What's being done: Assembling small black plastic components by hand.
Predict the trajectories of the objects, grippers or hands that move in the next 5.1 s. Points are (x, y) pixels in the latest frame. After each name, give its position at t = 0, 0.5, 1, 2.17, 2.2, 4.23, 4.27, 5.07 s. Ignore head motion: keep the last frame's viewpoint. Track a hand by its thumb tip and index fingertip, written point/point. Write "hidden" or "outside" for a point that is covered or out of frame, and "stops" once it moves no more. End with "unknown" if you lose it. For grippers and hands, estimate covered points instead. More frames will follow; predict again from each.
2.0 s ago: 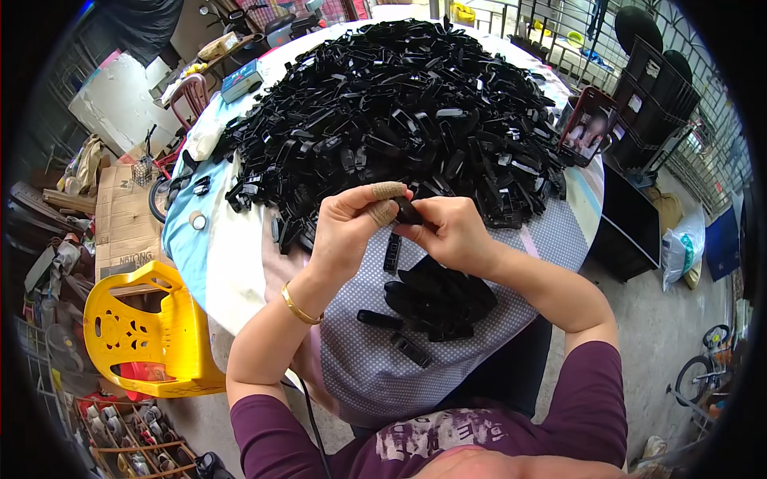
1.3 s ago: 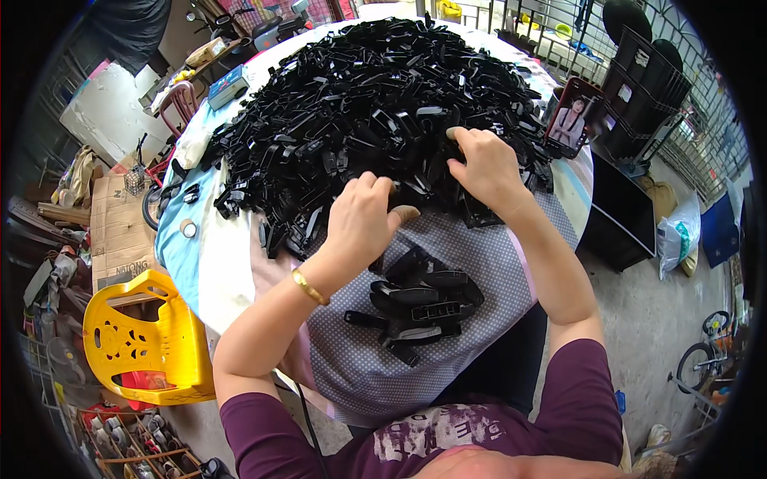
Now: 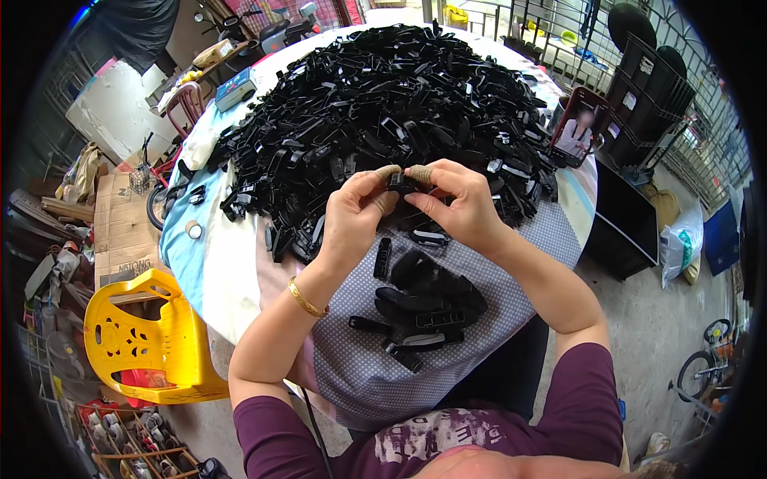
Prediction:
black plastic clip: (401, 183) (400, 189) (402, 204) hidden hidden hidden hidden hidden
black plastic clip: hidden hidden hidden hidden hidden (415, 203) (418, 197) (396, 201)
left hand: (393, 198)/(396, 174) (398, 197)/(400, 170) (389, 201)/(398, 180) (380, 195)/(379, 186) (380, 193)/(381, 184) (378, 226)/(374, 212) (379, 225)/(376, 212) (392, 209)/(393, 185)
right hand: (411, 199)/(407, 174) (409, 202)/(409, 182) (398, 224)/(403, 203) (408, 194)/(400, 180) (406, 195)/(399, 183) (414, 214)/(412, 196) (415, 208)/(411, 190) (407, 194)/(401, 192)

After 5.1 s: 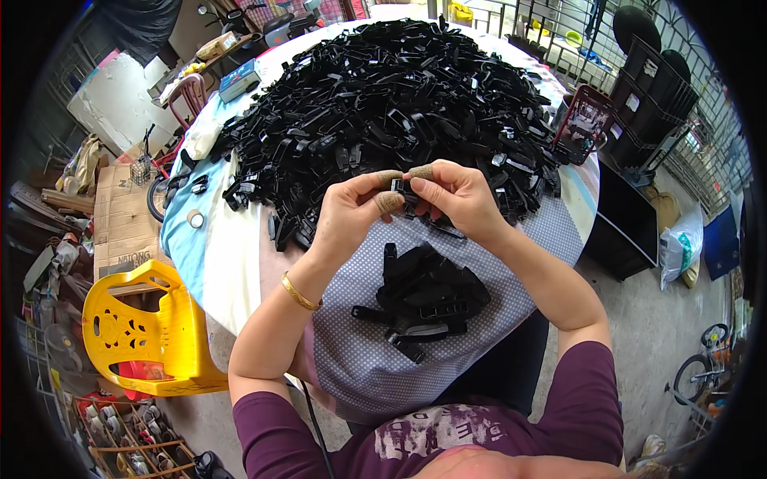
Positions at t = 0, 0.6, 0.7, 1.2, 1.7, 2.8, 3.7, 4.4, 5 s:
black plastic clip: (404, 189) (407, 193) (406, 196) (393, 249) (393, 249) hidden hidden hidden hidden
black plastic clip: hidden hidden hidden hidden hidden hidden (437, 205) (403, 179) (404, 189)
left hand: (398, 198)/(400, 175) (388, 189)/(397, 172) (389, 191)/(397, 174) (396, 219)/(389, 209) (385, 190)/(392, 174) (389, 188)/(398, 170) (409, 222)/(423, 206) (392, 189)/(393, 161) (392, 189)/(391, 160)
right hand: (414, 184)/(407, 182) (402, 214)/(404, 199) (400, 215)/(405, 200) (424, 210)/(407, 199) (415, 188)/(405, 171) (400, 213)/(404, 197) (442, 213)/(446, 197) (417, 194)/(414, 173) (408, 201)/(410, 177)

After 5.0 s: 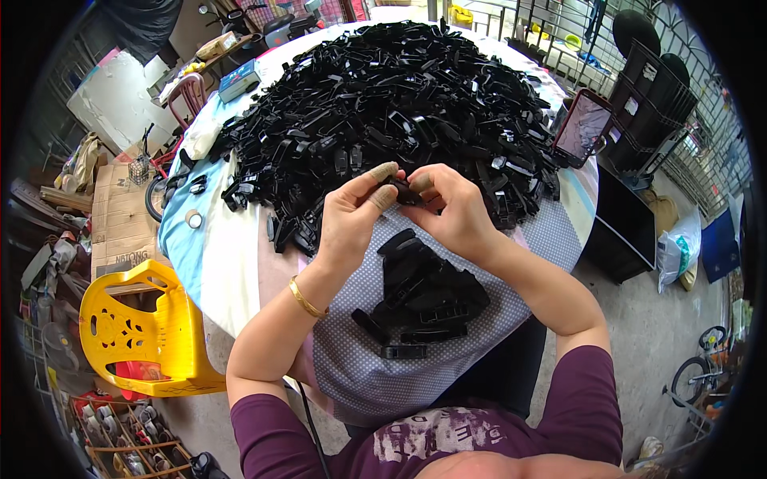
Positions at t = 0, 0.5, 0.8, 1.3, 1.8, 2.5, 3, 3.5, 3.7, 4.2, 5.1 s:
black plastic clip: hidden hidden hidden (443, 166) (402, 188) (400, 185) (403, 195) hidden hidden hidden hidden
left hand: (391, 191)/(391, 162) (397, 197)/(403, 176) (413, 236)/(406, 228) (411, 219)/(419, 199) (386, 200)/(391, 173) (397, 195)/(396, 168) (390, 190)/(400, 172) (413, 216)/(428, 200) (409, 216)/(426, 201) (401, 185)/(408, 174) (394, 182)/(403, 164)
right hand: (408, 204)/(410, 180) (404, 216)/(412, 199) (432, 213)/(452, 196) (434, 175)/(432, 153) (413, 203)/(406, 180) (410, 204)/(410, 184) (402, 215)/(408, 206) (444, 200)/(450, 185) (452, 189)/(446, 170) (421, 195)/(414, 168) (402, 210)/(406, 192)

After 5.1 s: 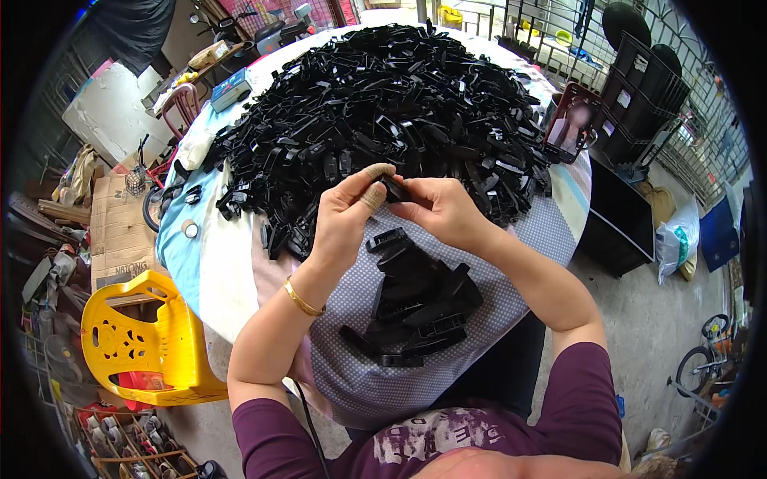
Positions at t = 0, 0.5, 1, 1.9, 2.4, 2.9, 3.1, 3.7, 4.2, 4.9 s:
black plastic clip: hidden hidden hidden (396, 178) (398, 184) (400, 193) (396, 184) (413, 228) (405, 223) hidden
left hand: (381, 186)/(390, 167) (411, 233)/(414, 199) (431, 221)/(443, 206) (392, 190)/(388, 168) (387, 183)/(389, 163) (388, 190)/(396, 171) (394, 191)/(397, 167) (431, 234)/(424, 217) (430, 225)/(428, 221) (422, 222)/(418, 206)
right hand: (391, 213)/(394, 195) (440, 178)/(447, 169) (442, 168)/(451, 167) (409, 193)/(405, 172) (398, 200)/(402, 175) (394, 216)/(399, 200) (392, 209)/(398, 192) (395, 287)/(376, 157) (387, 263)/(368, 188) (442, 220)/(446, 202)

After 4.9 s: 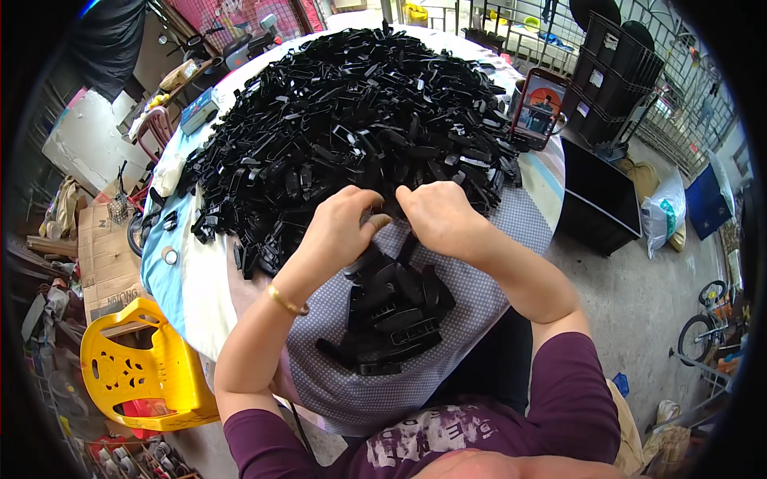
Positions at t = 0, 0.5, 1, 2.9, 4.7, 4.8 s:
black plastic clip: hidden (370, 175) (361, 193) hidden hidden hidden
black plastic clip: hidden hidden hidden (364, 195) (364, 232) (368, 239)
left hand: (388, 227)/(384, 211) (359, 206)/(356, 180) (351, 201)/(348, 176) (347, 198)/(349, 181) (373, 235)/(371, 202) (374, 240)/(373, 210)
right hand: (411, 222)/(413, 204) (380, 177)/(379, 159) (372, 209)/(363, 187) (367, 205)/(355, 180) (394, 191)/(406, 177) (396, 198)/(406, 181)

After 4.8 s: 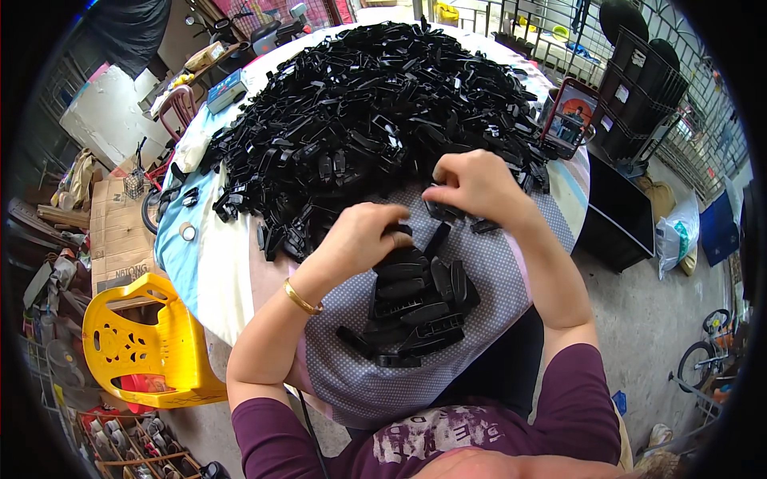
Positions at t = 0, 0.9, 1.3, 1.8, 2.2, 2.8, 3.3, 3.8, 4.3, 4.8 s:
black plastic clip: hidden (433, 159) (388, 181) (391, 183) (384, 182) (393, 198) hidden hidden hidden hidden
left hand: (405, 231)/(405, 202) (392, 188)/(391, 184) (370, 181)/(374, 180) (380, 195)/(378, 172) (386, 199)/(382, 172) (378, 196)/(386, 176) (410, 229)/(406, 212) (388, 193)/(386, 179) (386, 193)/(385, 169) (388, 193)/(386, 167)
right hand: (429, 192)/(439, 176) (412, 169)/(416, 153) (398, 181)/(392, 174) (403, 177)/(390, 179) (396, 188)/(390, 184) (389, 220)/(390, 201) (421, 198)/(431, 184) (417, 181)/(415, 174) (405, 184)/(398, 177) (405, 188)/(402, 180)

